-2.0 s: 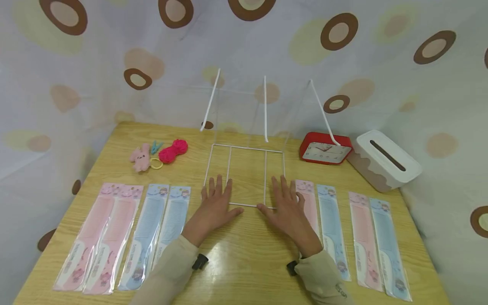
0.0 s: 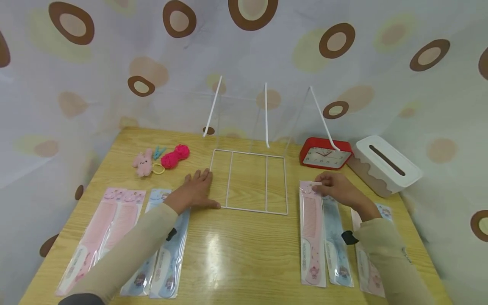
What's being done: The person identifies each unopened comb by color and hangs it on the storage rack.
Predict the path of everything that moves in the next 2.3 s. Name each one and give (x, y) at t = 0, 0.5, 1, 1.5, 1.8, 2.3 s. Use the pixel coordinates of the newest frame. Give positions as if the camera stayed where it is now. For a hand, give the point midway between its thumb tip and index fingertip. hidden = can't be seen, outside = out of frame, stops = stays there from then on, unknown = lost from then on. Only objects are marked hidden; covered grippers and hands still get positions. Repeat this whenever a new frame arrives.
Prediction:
pink comb in clear packet: (312, 231) (322, 209) (323, 197) (316, 186) (310, 169) (301, 139)
right hand: (317, 184) (342, 171) (353, 157) (346, 147) (339, 135) (328, 108)

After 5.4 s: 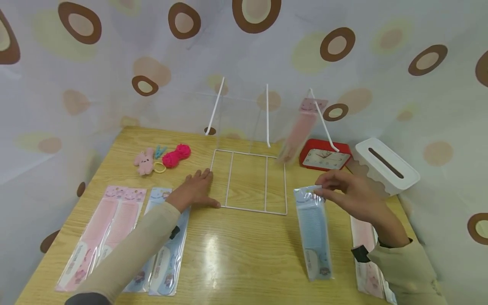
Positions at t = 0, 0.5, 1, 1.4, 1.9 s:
blue comb in clear packet: (313, 230) (268, 194) (260, 176) (256, 146) (258, 130)
right hand: (319, 188) (291, 164) (283, 144) (280, 121) (279, 105)

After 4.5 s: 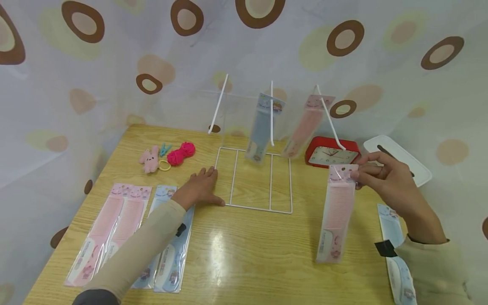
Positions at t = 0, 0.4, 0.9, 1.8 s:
pink comb in clear packet: (337, 213) (331, 198) (326, 186) (310, 139)
right hand: (357, 170) (360, 161) (358, 152) (338, 110)

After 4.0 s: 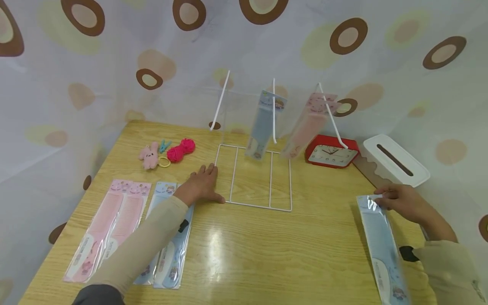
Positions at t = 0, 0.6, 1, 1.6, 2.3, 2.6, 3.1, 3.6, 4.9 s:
blue comb in clear packet: (382, 248) (303, 210) (268, 176) (264, 170) (263, 134) stops
right hand: (375, 196) (318, 176) (292, 146) (286, 139) (284, 108) (291, 119) (292, 183) (288, 192) (285, 190)

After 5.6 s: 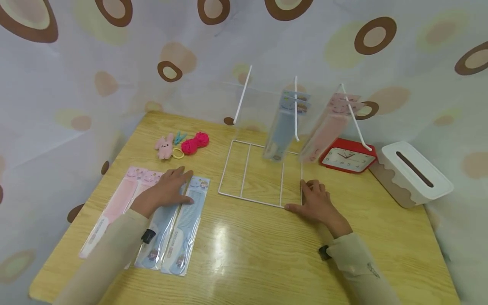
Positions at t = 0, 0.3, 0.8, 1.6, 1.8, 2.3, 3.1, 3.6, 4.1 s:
blue comb in clear packet: (186, 225) (187, 223) (188, 230) (207, 200) (210, 175) (232, 164) (243, 149) (249, 114) hidden
left hand: (200, 185) (202, 184) (202, 181) (208, 156) (204, 139) (222, 123) (232, 112) (241, 85) unknown

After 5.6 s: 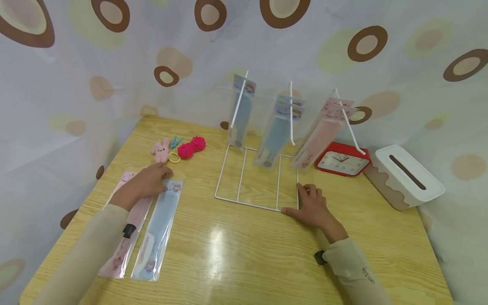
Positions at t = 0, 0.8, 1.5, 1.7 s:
blue comb in clear packet: (159, 229) (157, 231) (181, 211) hidden
left hand: (178, 181) (179, 185) (192, 162) unknown

